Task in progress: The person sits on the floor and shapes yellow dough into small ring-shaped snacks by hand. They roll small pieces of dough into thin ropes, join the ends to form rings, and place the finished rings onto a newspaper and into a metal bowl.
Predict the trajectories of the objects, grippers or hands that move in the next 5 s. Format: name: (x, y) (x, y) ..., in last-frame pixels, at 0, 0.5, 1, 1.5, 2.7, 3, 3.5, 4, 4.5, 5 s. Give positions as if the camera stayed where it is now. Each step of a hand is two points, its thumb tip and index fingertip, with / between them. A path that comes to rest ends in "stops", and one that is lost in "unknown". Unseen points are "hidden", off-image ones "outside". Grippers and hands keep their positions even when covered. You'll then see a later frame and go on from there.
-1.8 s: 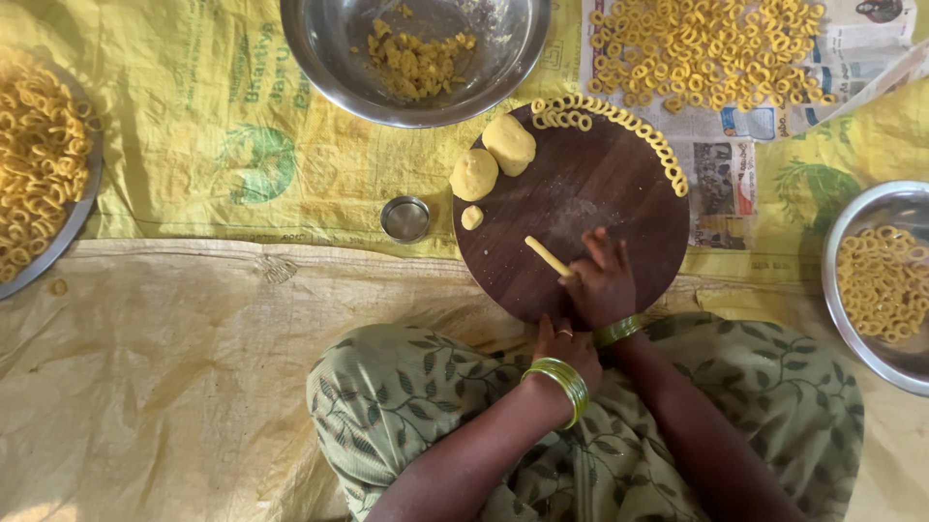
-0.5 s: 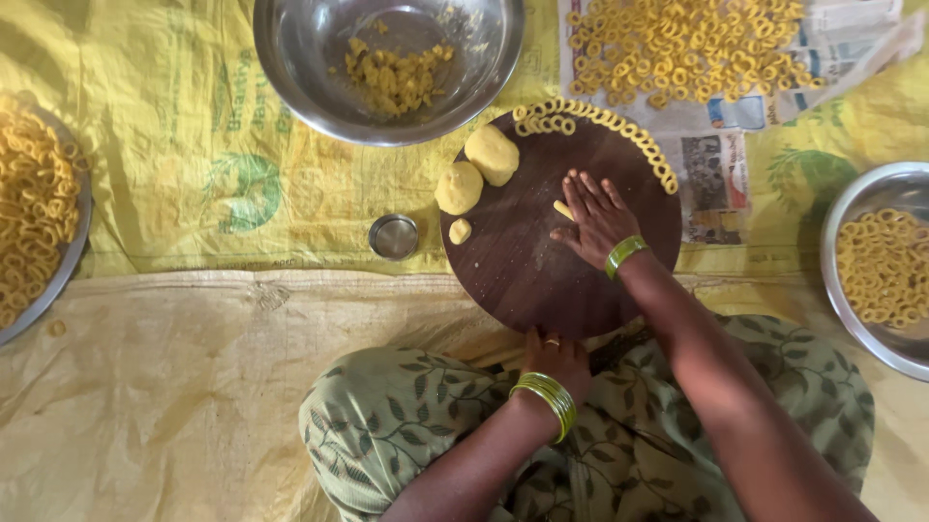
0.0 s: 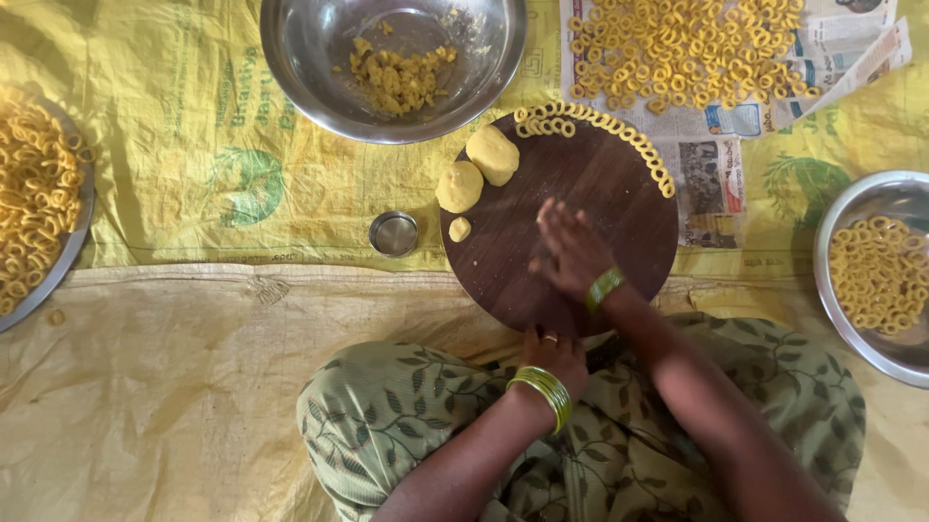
yellow dough rope: (566, 232) (560, 243) (554, 255) (560, 245) (553, 247) (539, 275) (560, 241) (542, 250) (557, 240) (558, 250)
left hand: (572, 379)/(573, 341) (572, 365)/(567, 341) (573, 369)/(566, 347) (570, 374)/(567, 345) (570, 365)/(565, 344) (569, 379)/(566, 346) (575, 378)/(569, 351) (570, 387)/(568, 346) (569, 376)/(564, 347) (562, 383)/(555, 354)
right hand: (531, 264)/(545, 210) (516, 289)/(525, 234) (514, 304)/(526, 241) (527, 268)/(536, 206) (505, 292)/(502, 240) (561, 250)/(573, 203) (554, 251)/(574, 199) (530, 287)/(547, 232) (684, 218)/(669, 182) (534, 256)/(556, 201)

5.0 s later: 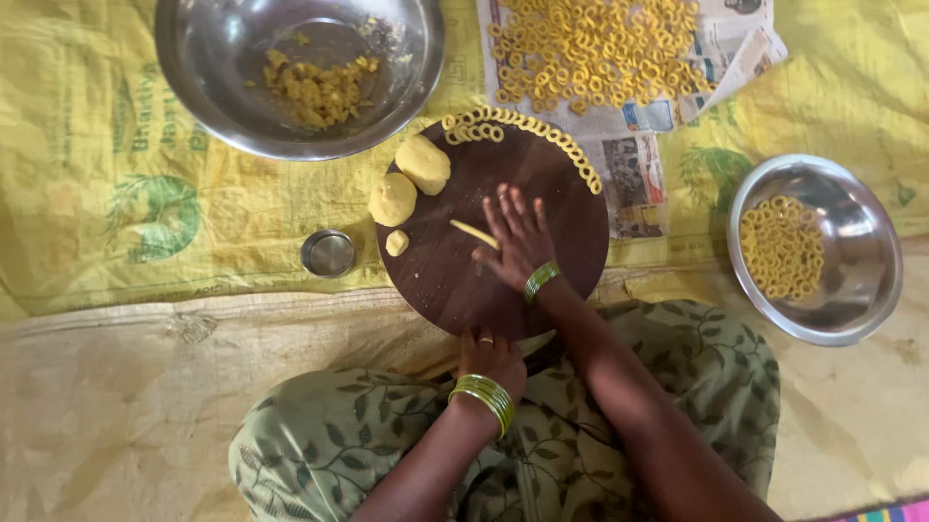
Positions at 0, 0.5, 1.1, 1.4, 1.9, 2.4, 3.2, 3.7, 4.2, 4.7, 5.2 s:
yellow dough rope: (495, 244) (505, 214) (501, 221) (488, 227) (501, 208) (497, 259) (493, 268) (497, 244) (503, 209) (502, 242) (509, 209)
left hand: (512, 375)/(503, 346) (519, 356)/(511, 328) (524, 367)/(519, 332) (528, 356)/(519, 332) (522, 353)/(515, 328) (530, 366)/(523, 341) (516, 368)/(510, 347) (533, 366)/(526, 340) (538, 363)/(526, 344) (528, 371)/(519, 349) (530, 367)/(519, 341)
right hand: (473, 252)/(489, 196) (492, 202)/(513, 152) (490, 220)/(505, 167) (477, 244)/(483, 185) (495, 192)/(515, 138) (491, 307)/(479, 250) (515, 256)/(523, 186) (443, 262)/(455, 208) (454, 190)/(469, 138) (540, 180)/(549, 123) (507, 201)/(524, 152)

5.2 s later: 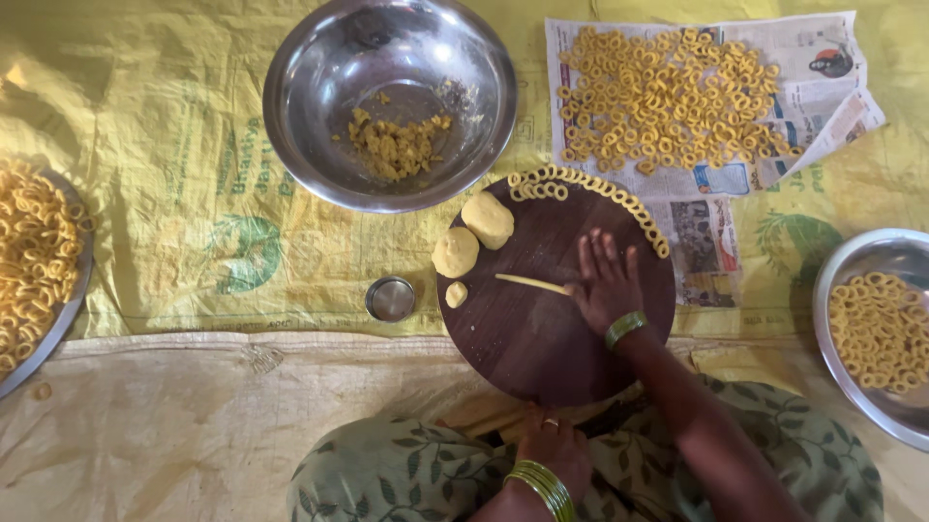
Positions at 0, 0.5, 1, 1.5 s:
yellow dough rope: (568, 291) (555, 313) (557, 318) (566, 330)
left hand: (579, 465)/(569, 432) (577, 454)/(569, 429) (566, 436)/(560, 413) (556, 429)/(559, 401)
right hand: (566, 281)/(587, 236) (545, 329)/(557, 275) (568, 357)/(584, 308) (575, 381)/(596, 332)

